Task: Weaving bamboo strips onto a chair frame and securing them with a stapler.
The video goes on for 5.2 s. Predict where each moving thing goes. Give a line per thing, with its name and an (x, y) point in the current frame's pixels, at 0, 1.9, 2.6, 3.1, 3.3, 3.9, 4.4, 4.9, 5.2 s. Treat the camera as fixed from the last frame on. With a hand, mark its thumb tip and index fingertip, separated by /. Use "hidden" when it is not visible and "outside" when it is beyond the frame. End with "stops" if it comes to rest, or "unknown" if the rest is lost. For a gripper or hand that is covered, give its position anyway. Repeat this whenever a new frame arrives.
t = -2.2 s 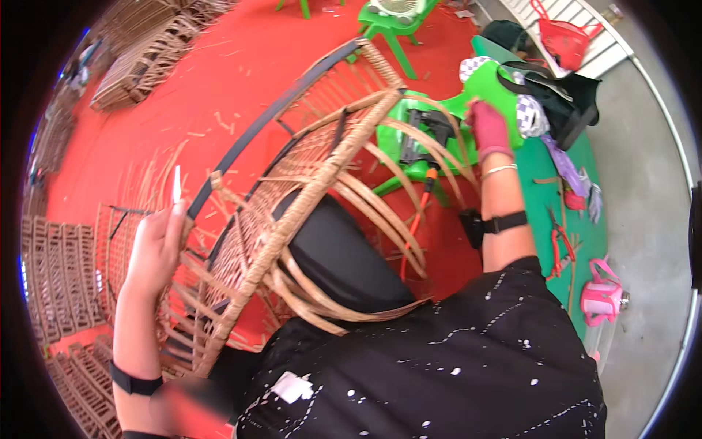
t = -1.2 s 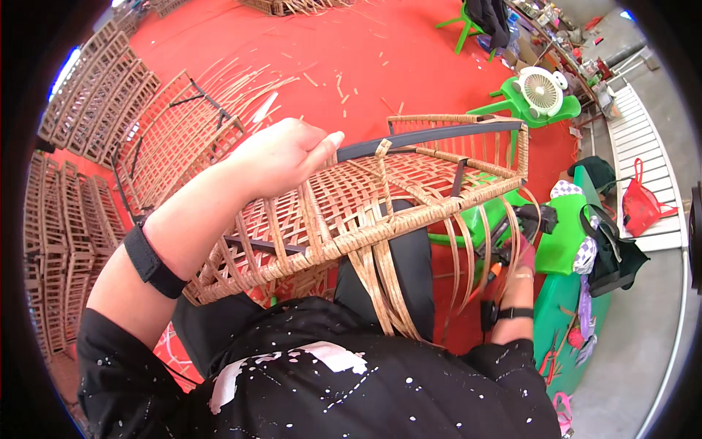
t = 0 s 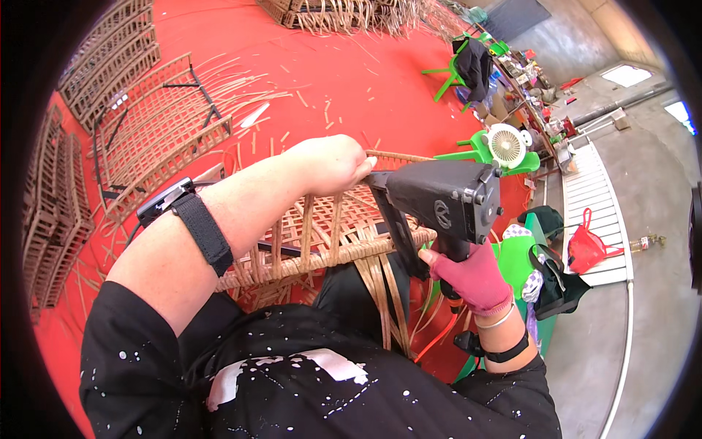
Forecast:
woven bamboo chair frame: (335, 222) (368, 210) (343, 197) (323, 208) (319, 202) (311, 200) (316, 205) (313, 201) (307, 201)
black pneumatic stapler: (439, 209) (450, 260) (456, 266) stops
red-handled scissors: (498, 375) (498, 375) (498, 375) (516, 372) (536, 355) (379, 162) (390, 167) (520, 358) (499, 392)
left hand: (376, 164)/(347, 177) (310, 133)/(269, 154) (280, 113)/(270, 116) (319, 117)/(319, 131) (325, 116)/(324, 135) (324, 106)/(332, 109) (319, 100)/(320, 121) (322, 112)/(309, 123) (330, 113)/(314, 125)
right hand: (426, 256)/(428, 245) (458, 267)/(453, 270) (501, 360)/(514, 364) (519, 367)/(531, 375) (551, 324)/(557, 322) (409, 199)/(421, 166) (416, 187)/(422, 159) (518, 354)/(530, 348) (505, 375)/(511, 381)

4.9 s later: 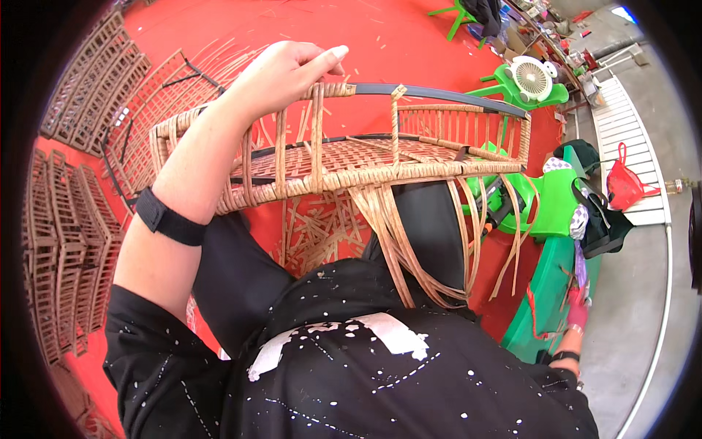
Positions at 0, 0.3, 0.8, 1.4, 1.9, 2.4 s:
woven bamboo chair frame: (342, 148) (336, 150) (332, 153) (328, 159) (333, 155) (335, 152)
red-handled scissors: (568, 296) (549, 333) hidden hidden hidden hidden
right hand: (566, 292)/(577, 285) (554, 315)/(560, 321) (383, 195)/(370, 177) (391, 215)/(375, 205) (355, 210)/(343, 199) (356, 74)/(366, 77)

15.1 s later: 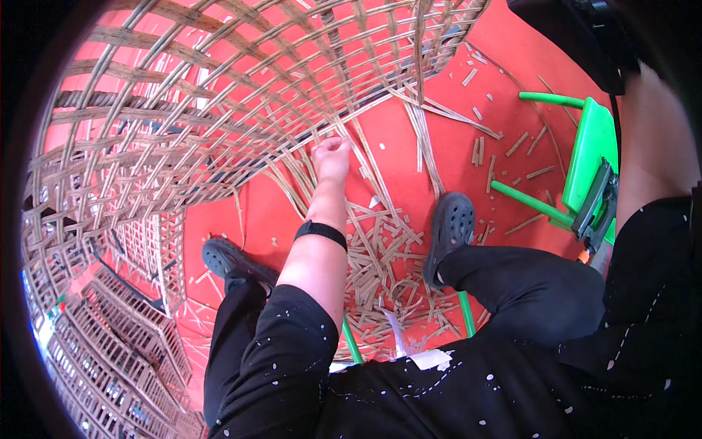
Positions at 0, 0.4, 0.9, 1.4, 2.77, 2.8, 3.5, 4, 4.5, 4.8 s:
woven bamboo chair frame: (236, 93) (215, 100) (222, 104) (175, 132) outside outside outside outside outside outside
left hand: (343, 138)/(340, 140) (344, 152)/(351, 152) (350, 176)/(358, 190) (362, 309)/(347, 302) outside outside outside outside outside outside

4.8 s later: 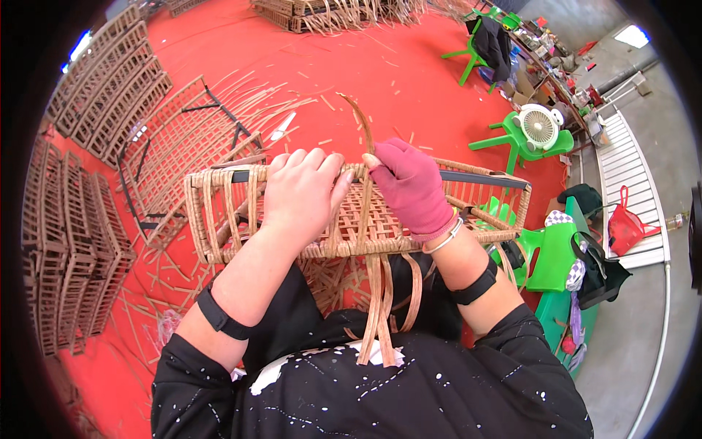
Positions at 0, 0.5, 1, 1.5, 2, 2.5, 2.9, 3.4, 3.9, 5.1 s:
woven bamboo chair frame: (356, 214) (356, 215) (362, 214) (371, 216) (357, 217) (360, 219) stops
left hand: (345, 174)/(335, 161) (346, 175)/(337, 162) (344, 175)/(337, 159) (367, 177)/(364, 160) (367, 173)/(363, 163) (369, 173)/(364, 161) (364, 192)/(349, 191) (361, 177)/(351, 184) (361, 175)/(348, 186) (372, 171)/(365, 158)
right hand: (369, 165)/(371, 154) (364, 140)/(373, 145) (360, 141)/(368, 140) (362, 141)/(364, 141) (371, 204)/(366, 185) (373, 193)/(376, 189) (372, 196)/(375, 204) (375, 205)/(374, 217) (377, 212)/(372, 215) (368, 155)/(376, 153)

